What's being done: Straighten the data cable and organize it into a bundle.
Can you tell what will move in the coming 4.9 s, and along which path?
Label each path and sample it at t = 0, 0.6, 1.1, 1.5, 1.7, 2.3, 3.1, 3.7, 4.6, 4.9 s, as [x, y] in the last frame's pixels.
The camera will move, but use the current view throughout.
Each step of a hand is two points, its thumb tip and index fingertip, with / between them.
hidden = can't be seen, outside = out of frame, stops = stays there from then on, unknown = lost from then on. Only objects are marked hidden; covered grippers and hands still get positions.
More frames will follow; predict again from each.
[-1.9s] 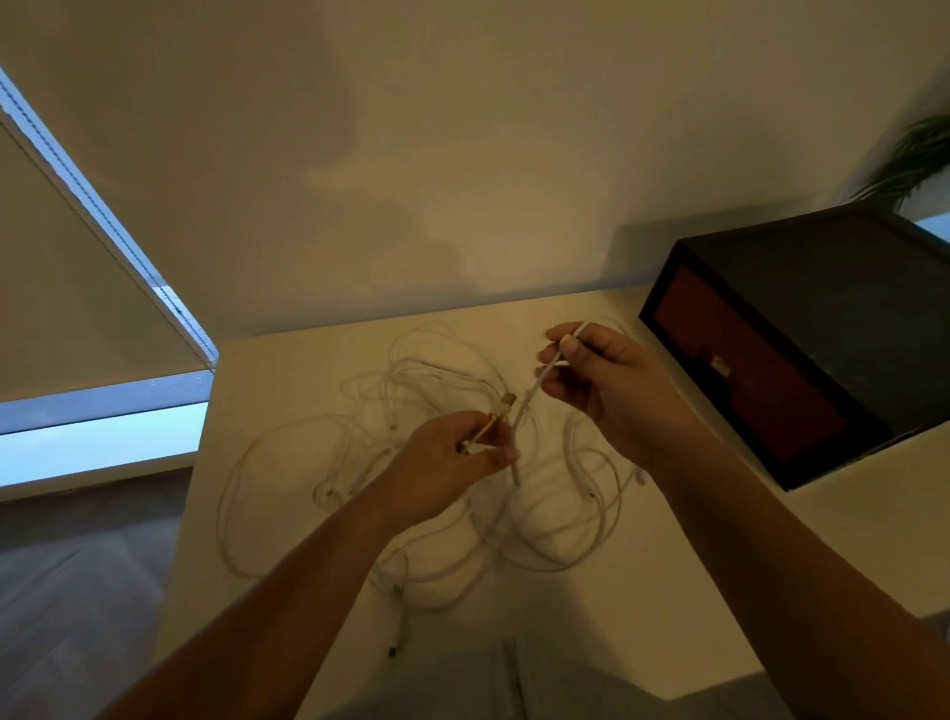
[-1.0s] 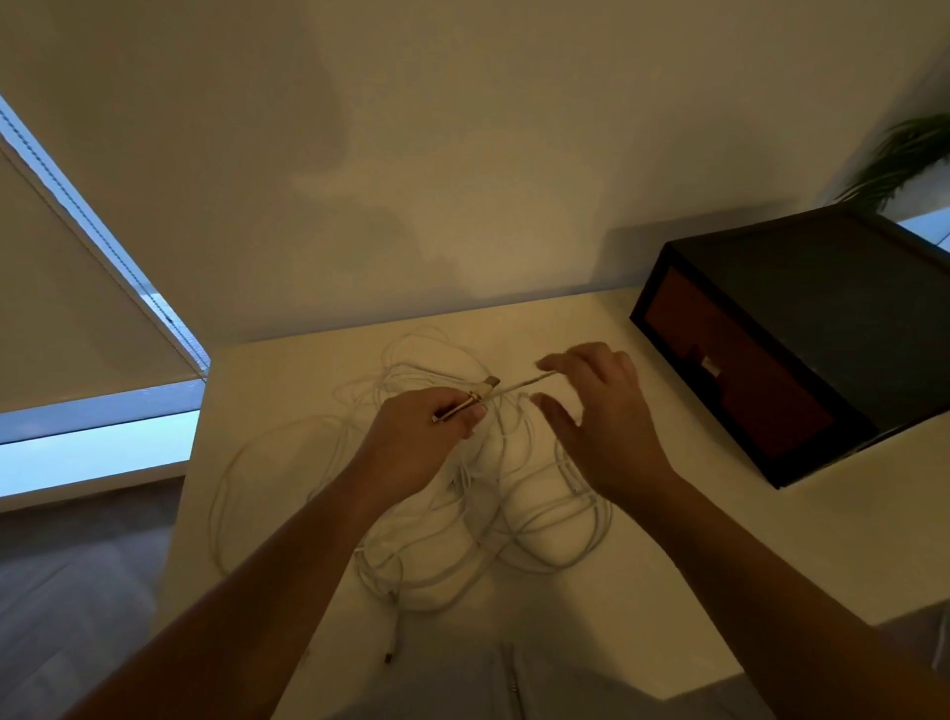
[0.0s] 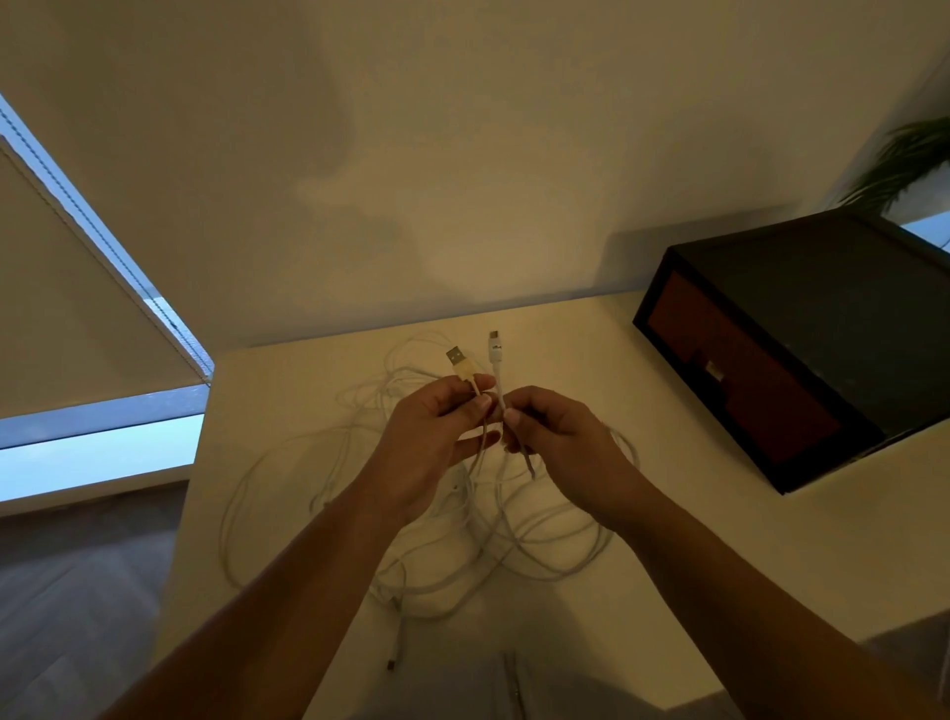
beige USB cable with gold plugs: [226, 511] [227, 509] [230, 509] [228, 510] [228, 507] [238, 508] [242, 503] [255, 490] [447, 438] [423, 453]
white data cable: [497, 523] [499, 528] [498, 527] [499, 528] [498, 529] [498, 531] [498, 532] [515, 508] [575, 426] [574, 502]
left hand: [483, 400]/[497, 385] [488, 389]/[503, 381] [468, 364]/[484, 358] [461, 367]/[478, 357] [459, 350]/[476, 346] [427, 316]/[449, 320] [400, 302]/[419, 333] [361, 276]/[372, 310] [301, 256]/[309, 289] [489, 334]/[471, 347]
right hand: [509, 412]/[492, 419] [503, 410]/[485, 435] [501, 398]/[501, 446] [486, 393]/[490, 445] [492, 397]/[494, 447] [481, 412]/[483, 454] [462, 424]/[481, 449] [515, 409]/[534, 453] [584, 435]/[601, 472] [541, 422]/[576, 453]

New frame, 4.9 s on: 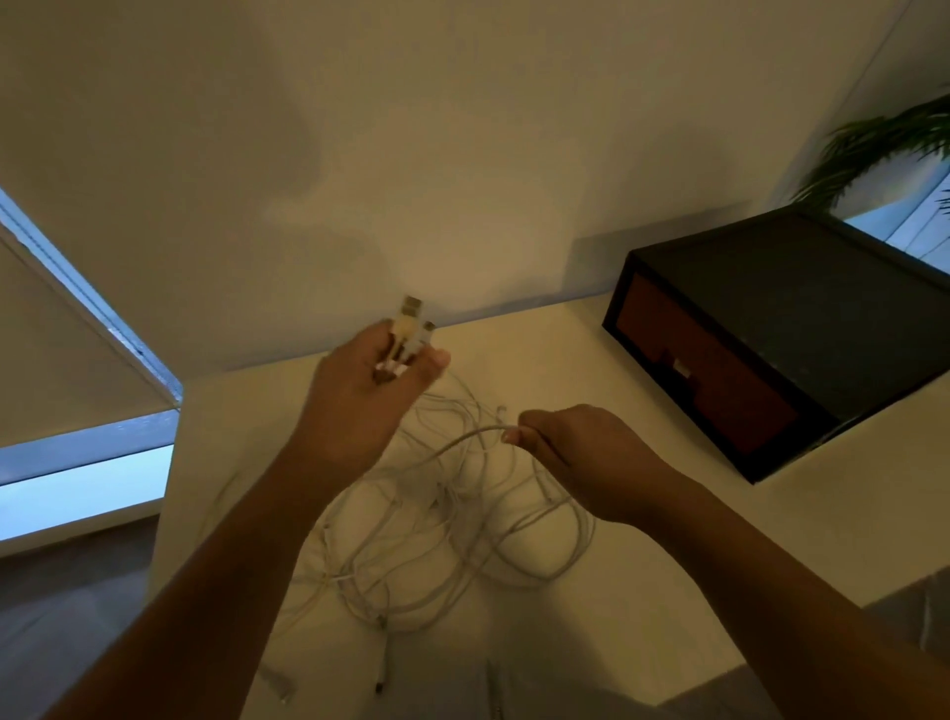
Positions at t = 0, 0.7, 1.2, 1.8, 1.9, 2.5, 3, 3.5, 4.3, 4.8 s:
beige USB cable with gold plugs: [389, 472] [307, 485] [301, 486] [305, 487] [304, 489] [292, 519] [286, 537] [288, 516] [289, 521] [288, 525]
white data cable: [542, 509] [548, 477] [555, 381] [570, 277] [570, 271] [640, 517] [646, 590] [635, 548] [563, 465] [546, 455]
left hand: [448, 350]/[433, 363] [386, 321]/[390, 349] [281, 281]/[310, 309] [286, 298]/[312, 302] [292, 301]/[314, 310] [412, 354]/[421, 368] [434, 392]/[441, 379] [385, 363]/[388, 347] [419, 373]/[414, 336] [425, 346]/[418, 368]
right hand: [507, 432]/[544, 460] [532, 386]/[553, 423] [571, 389]/[589, 431] [603, 314]/[595, 369] [604, 305]/[576, 344] [468, 311]/[471, 381] [446, 391]/[491, 431] [494, 410]/[531, 445] [506, 382]/[542, 415] [504, 368]/[517, 403]

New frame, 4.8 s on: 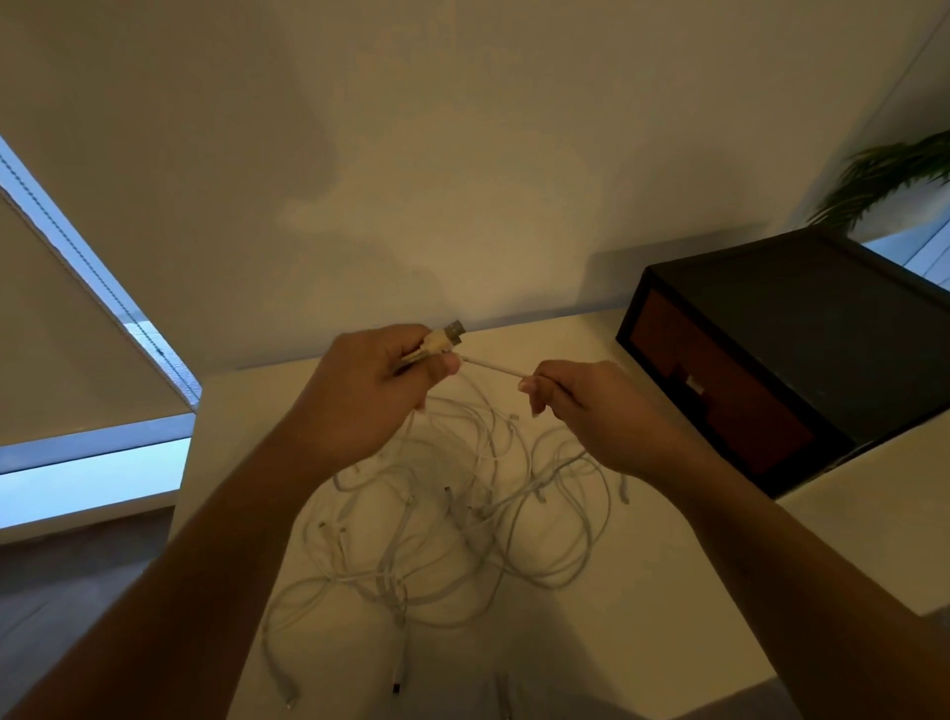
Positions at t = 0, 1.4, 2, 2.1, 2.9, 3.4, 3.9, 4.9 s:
beige USB cable with gold plugs: [312, 520] [314, 516] [233, 512] [234, 510] [319, 603] [310, 538] stops
white data cable: [564, 463] [526, 424] [531, 483] [532, 482] [524, 402] [521, 399] [510, 396] [491, 416]
left hand: [450, 351]/[442, 372] [406, 341]/[401, 303] [511, 435]/[519, 418] [508, 433]/[516, 414] [474, 390]/[484, 370] [456, 387]/[469, 375] [435, 378]/[440, 366] [452, 391]/[462, 383]
right hand: [525, 376]/[536, 411] [554, 434]/[578, 468] [529, 431]/[562, 473] [526, 428]/[562, 473] [544, 406]/[545, 439] [552, 403]/[558, 433] [544, 414]/[522, 440] [510, 427]/[508, 447]

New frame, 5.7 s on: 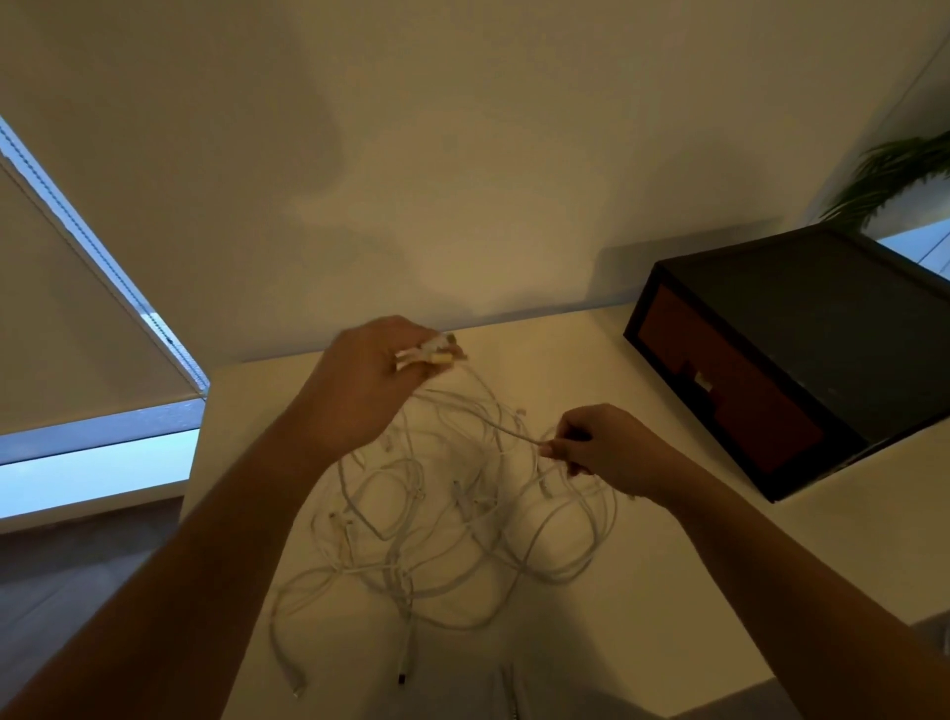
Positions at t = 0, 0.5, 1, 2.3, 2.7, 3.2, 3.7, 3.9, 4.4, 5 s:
beige USB cable with gold plugs: [316, 527] [312, 508] [391, 393] [494, 353] [390, 283] [392, 261] [397, 505] [396, 524] [399, 504] [437, 596]
white data cable: [475, 416] [398, 458] [422, 391] [499, 355] [413, 287] [415, 267] [414, 524] [413, 542] [421, 525] [458, 593]
left hand: [449, 358]/[464, 353] [413, 277]/[369, 333] [213, 160]/[230, 276] [432, 350]/[445, 370] [230, 221]/[255, 246] [233, 236]/[258, 268] [361, 457]/[340, 491] [359, 471]/[337, 504] [355, 455]/[332, 489] [375, 579]/[354, 601]
right hand: [534, 444]/[556, 456] [394, 492]/[393, 392] [468, 419]/[490, 458] [527, 370]/[555, 391] [601, 391]/[617, 417] [642, 384]/[657, 393] [620, 523]/[618, 493] [569, 556]/[565, 519] [536, 561]/[535, 546] [614, 602]/[617, 603]

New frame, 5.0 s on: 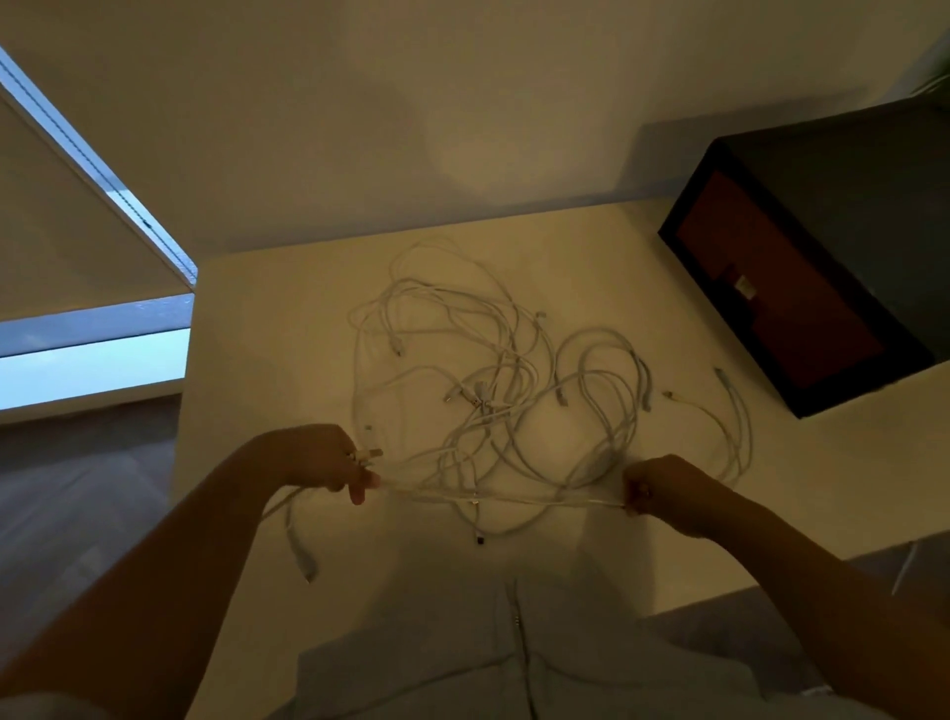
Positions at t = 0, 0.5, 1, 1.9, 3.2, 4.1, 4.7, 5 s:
beige USB cable with gold plugs: [445, 497] [404, 547] [402, 560] [414, 570] [402, 558] [407, 575] [403, 567] [405, 564]
white data cable: [468, 496] [426, 528] [423, 536] [435, 534] [428, 524] [434, 531] [433, 546] [435, 543]
light gray data cable: [572, 485] [572, 485] [569, 488] [576, 489] [560, 465] [569, 500] [573, 537] [579, 539]
left hand: [383, 480]/[361, 501] [376, 474]/[359, 477] [380, 387]/[366, 414] [390, 383]/[389, 406] [393, 381]/[393, 404] [399, 374]/[390, 399] [383, 324]/[372, 355] [382, 324]/[399, 338]
right hand: [624, 508]/[627, 510] [617, 460]/[622, 445] [617, 435]/[616, 431] [618, 412]/[623, 407] [573, 372]/[579, 362] [604, 308]/[605, 313] [607, 201]/[600, 209] [593, 215]/[585, 210]

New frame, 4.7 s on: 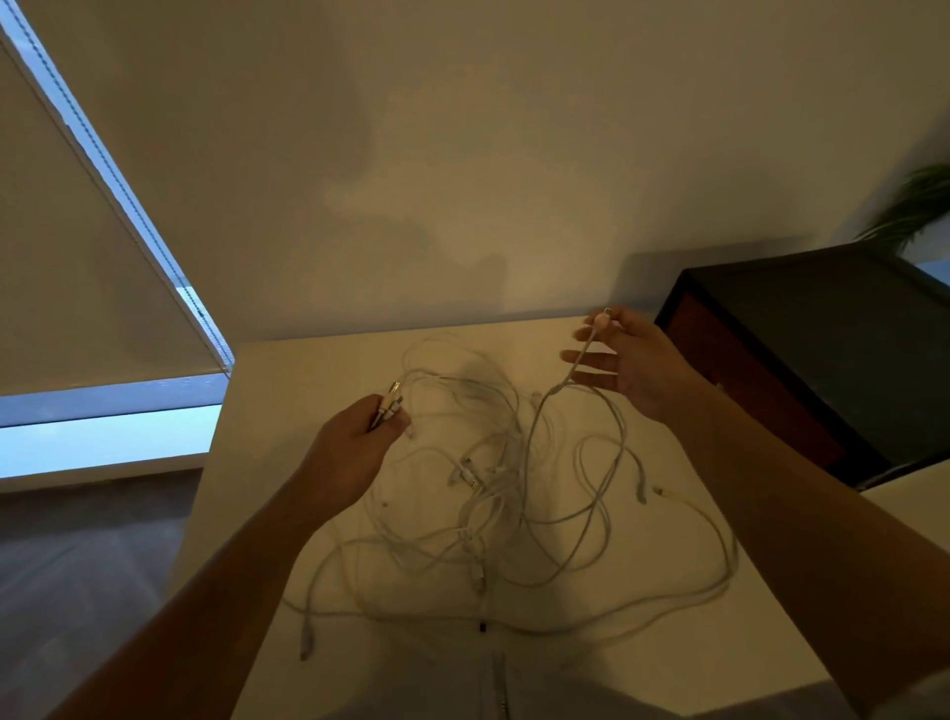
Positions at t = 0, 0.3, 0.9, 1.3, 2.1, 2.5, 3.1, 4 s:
beige USB cable with gold plugs: [401, 638] [403, 635] [413, 630] [416, 629] [427, 622] [423, 623] [424, 620] [402, 549]
white data cable: [430, 619] [433, 616] [435, 610] [438, 608] [453, 607] [449, 606] [450, 603] [440, 587]
light gray data cable: [552, 579] [555, 578] [541, 582] [543, 579] [550, 583] [546, 581] [544, 580] [554, 610]
left hand: [403, 407]/[390, 433] [401, 407]/[415, 420] [435, 378]/[455, 414] [480, 392]/[487, 406] [454, 369]/[476, 372] [457, 371]/[473, 369] [448, 361]/[466, 361] [282, 283]/[301, 280]
right hand: [590, 318]/[585, 324] [579, 327]/[573, 324] [490, 396]/[486, 396] [476, 417]/[488, 408] [470, 434]/[463, 463] [463, 408]/[461, 444] [454, 397]/[465, 444] [496, 470]/[508, 510]

